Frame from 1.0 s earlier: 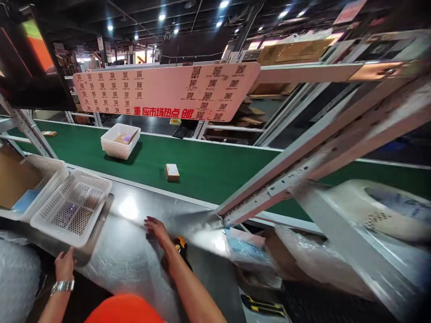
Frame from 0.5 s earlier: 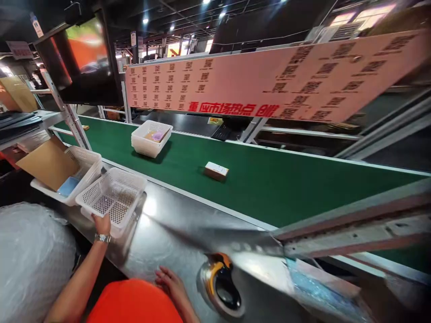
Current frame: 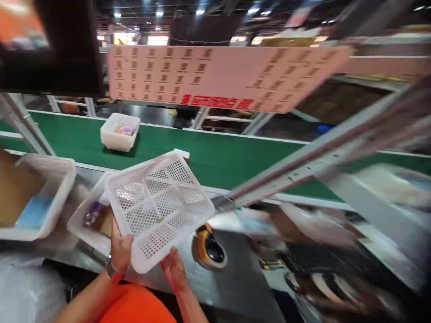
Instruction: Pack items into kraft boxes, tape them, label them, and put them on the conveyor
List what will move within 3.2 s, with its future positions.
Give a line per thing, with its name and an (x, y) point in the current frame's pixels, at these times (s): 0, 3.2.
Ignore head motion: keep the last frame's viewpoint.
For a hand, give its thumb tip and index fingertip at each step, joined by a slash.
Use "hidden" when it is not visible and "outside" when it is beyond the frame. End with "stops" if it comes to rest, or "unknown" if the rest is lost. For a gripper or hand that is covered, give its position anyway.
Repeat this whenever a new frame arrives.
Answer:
left hand: (132, 234)/(123, 211) outside

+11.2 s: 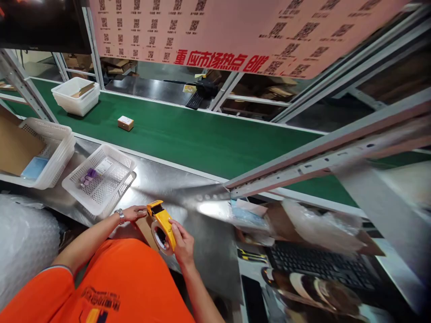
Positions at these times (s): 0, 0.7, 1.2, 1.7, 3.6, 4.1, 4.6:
yellow tape dispenser: (162, 229) (156, 232) (154, 230) (162, 242) (189, 227) stops
small kraft box: (145, 230) (143, 230) (143, 230) (144, 225) (161, 222) (160, 227) (146, 221)
purple packaged item: (88, 178) (88, 178) (88, 178) (88, 178) (88, 178) (94, 175) (101, 172)
left hand: (152, 215)/(152, 214) (149, 201)/(145, 217) (145, 206)/(139, 215) (141, 209)/(138, 213) (153, 231)/(151, 206) (102, 172)/(101, 171) (102, 179)/(101, 172)
right hand: (171, 224)/(165, 221) (166, 230)/(161, 228) (158, 235)/(157, 226) (161, 245)/(161, 236) (174, 224)/(178, 220) (172, 224)/(176, 220) (158, 223)/(158, 221)

